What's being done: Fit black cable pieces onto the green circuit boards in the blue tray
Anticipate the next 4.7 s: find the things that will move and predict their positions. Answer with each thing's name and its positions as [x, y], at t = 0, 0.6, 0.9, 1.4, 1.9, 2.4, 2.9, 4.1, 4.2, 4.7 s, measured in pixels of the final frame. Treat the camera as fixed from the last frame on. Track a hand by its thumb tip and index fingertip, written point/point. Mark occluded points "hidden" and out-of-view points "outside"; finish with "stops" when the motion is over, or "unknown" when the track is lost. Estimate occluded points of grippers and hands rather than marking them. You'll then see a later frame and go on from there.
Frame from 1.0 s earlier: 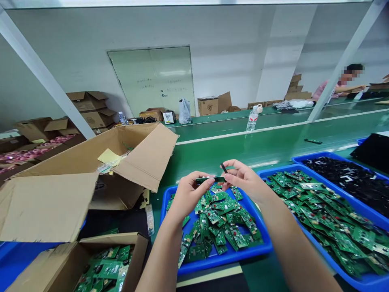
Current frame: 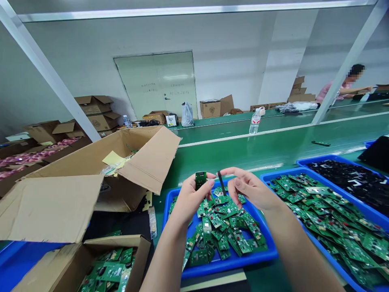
green circuit board: [201, 180] [206, 184] [207, 183] [203, 179] [207, 192] [203, 191] [212, 196] [215, 193] [216, 195] [222, 194]
short black strip: [221, 182] [218, 189] [218, 188] [216, 177] [223, 184] [231, 193] [221, 188] [223, 182] [224, 183] [224, 190]
left hand: [215, 181]/[215, 181] [222, 183]/[216, 194] [221, 183]/[216, 192] [217, 178]/[214, 186] [213, 180]/[221, 186] [206, 181]/[217, 186] [214, 187]/[227, 181] [219, 184]/[230, 183] [221, 185]/[230, 188] [226, 193]/[219, 215]
right hand: [233, 180]/[218, 176] [222, 179]/[218, 185] [222, 180]/[218, 185] [216, 187]/[216, 197] [227, 189]/[233, 201] [236, 197]/[247, 209] [225, 192]/[231, 204] [229, 184]/[238, 196] [230, 183]/[237, 195] [228, 185]/[228, 193]

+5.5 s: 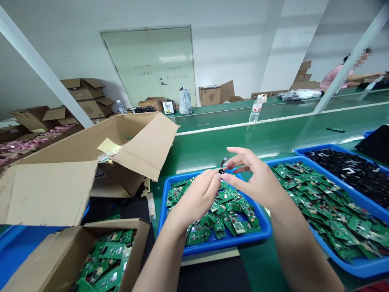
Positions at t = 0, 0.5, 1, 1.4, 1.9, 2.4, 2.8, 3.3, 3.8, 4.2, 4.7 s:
green circuit board: [220, 174] [218, 172] [216, 174] [223, 180] [217, 172] [219, 173] [222, 174] [226, 177] [225, 176] [223, 176] [231, 180]
short black strip: [223, 166] [228, 169] [234, 174] [239, 180] [229, 180] [229, 179] [233, 183] [229, 177] [229, 173] [228, 173] [235, 173]
left hand: [221, 175]/[222, 190] [217, 179]/[226, 154] [227, 185]/[228, 157] [235, 198]/[237, 165] [228, 183]/[226, 156] [217, 173]/[226, 159] [225, 179]/[229, 159] [240, 193]/[236, 165] [240, 195]/[229, 162] [240, 196]/[231, 162] [241, 204]/[234, 161]
right hand: [223, 173]/[226, 152] [225, 176]/[223, 172] [233, 178]/[226, 180] [235, 183]/[229, 185] [241, 180]/[232, 165] [235, 174]/[228, 166] [232, 179]/[227, 166] [233, 177]/[231, 167] [236, 168]/[236, 160] [231, 171]/[229, 174] [242, 163]/[236, 166]

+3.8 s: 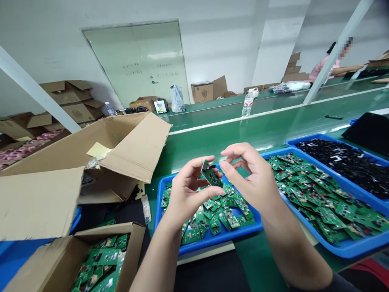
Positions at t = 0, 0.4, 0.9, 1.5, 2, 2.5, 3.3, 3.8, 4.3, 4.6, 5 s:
green circuit board: [211, 175] [209, 175] [217, 179] [220, 188] [214, 179] [210, 177] [207, 174] [210, 175] [209, 173] [207, 170] [215, 173]
short black strip: [215, 172] [214, 172] [220, 171] [222, 180] hidden hidden hidden hidden hidden hidden hidden
left hand: [227, 193]/[215, 160] [226, 194]/[216, 160] [227, 202]/[219, 160] [229, 209]/[225, 165] [223, 194]/[211, 154] [218, 186]/[207, 153] [199, 171]/[206, 162] [201, 174]/[210, 163] [212, 179]/[213, 162] [213, 177]/[212, 162] [225, 184]/[222, 169]
right hand: [223, 166]/[222, 158] [218, 170]/[215, 173] [227, 161]/[221, 164] [229, 166]/[216, 169] [224, 173]/[215, 161] [220, 174]/[215, 177] [218, 177]/[217, 181] [216, 182]/[218, 187] [218, 179]/[219, 185] [220, 171]/[218, 176] [217, 168]/[229, 183]

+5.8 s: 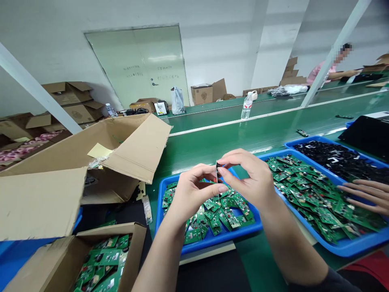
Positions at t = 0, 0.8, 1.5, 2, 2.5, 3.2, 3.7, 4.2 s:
green circuit board: [218, 178] [218, 189] [225, 182] hidden hidden hidden hidden hidden
short black strip: [219, 170] [219, 182] [227, 175] hidden hidden hidden hidden hidden
long black strip: hidden hidden hidden hidden hidden outside [181, 291] outside
left hand: [232, 191]/[223, 178] [230, 196]/[225, 187] [230, 188]/[230, 180] [180, 279]/[177, 267] outside/[175, 269] outside outside/[184, 285] outside
right hand: [222, 168]/[218, 169] [221, 173]/[223, 177] [231, 168]/[227, 171] unknown

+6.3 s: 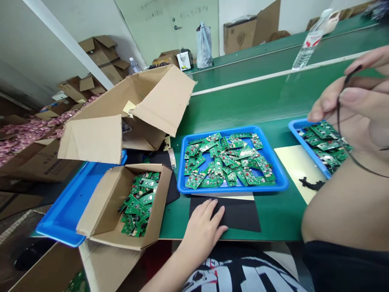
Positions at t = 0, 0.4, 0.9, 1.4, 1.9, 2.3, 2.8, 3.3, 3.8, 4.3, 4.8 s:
long black strip: [339, 128] [332, 146] [322, 158] [315, 155] [294, 148] [268, 148] [261, 143] [239, 116] [236, 122] stops
green circuit board: hidden hidden hidden [197, 144] [201, 124] [211, 128] [216, 128] [227, 137] [227, 140] [230, 139] [233, 137]
left hand: [222, 226]/[224, 210] [219, 169]/[214, 169] [215, 153]/[209, 154] [203, 142]/[200, 142] [208, 123]/[204, 126] [209, 100]/[208, 105] [219, 115]/[224, 107] [236, 124]/[245, 126] [236, 131]/[252, 126] [241, 125]/[257, 126] [241, 123]/[258, 116]
right hand: [334, 92]/[340, 78] [313, 99]/[328, 75] [296, 103]/[299, 88] [290, 106]/[287, 97] [268, 110]/[259, 107] [249, 124]/[238, 109] [249, 115]/[242, 99] [246, 123]/[239, 85] [244, 129]/[224, 102] [244, 131]/[224, 104] [247, 125]/[232, 103]

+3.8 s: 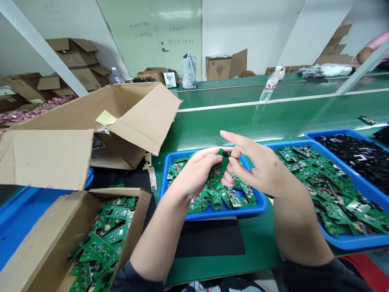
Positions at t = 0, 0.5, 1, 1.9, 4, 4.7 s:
long black strip: [227, 152] [227, 153] [228, 151] [226, 150] [233, 160] [245, 177]
green circuit board: [218, 169] [221, 168] [223, 165] [220, 166] [200, 136] [221, 149]
left hand: [226, 160]/[241, 158] [231, 155]/[245, 156] [230, 152]/[244, 147] [229, 154]/[235, 167] [205, 143]/[207, 119] [222, 152]/[232, 132]
right hand: [234, 159]/[217, 135] [233, 160]/[216, 135] [235, 155]/[222, 134] [238, 144]/[236, 121] [318, 169]/[299, 161] [232, 157]/[224, 137]

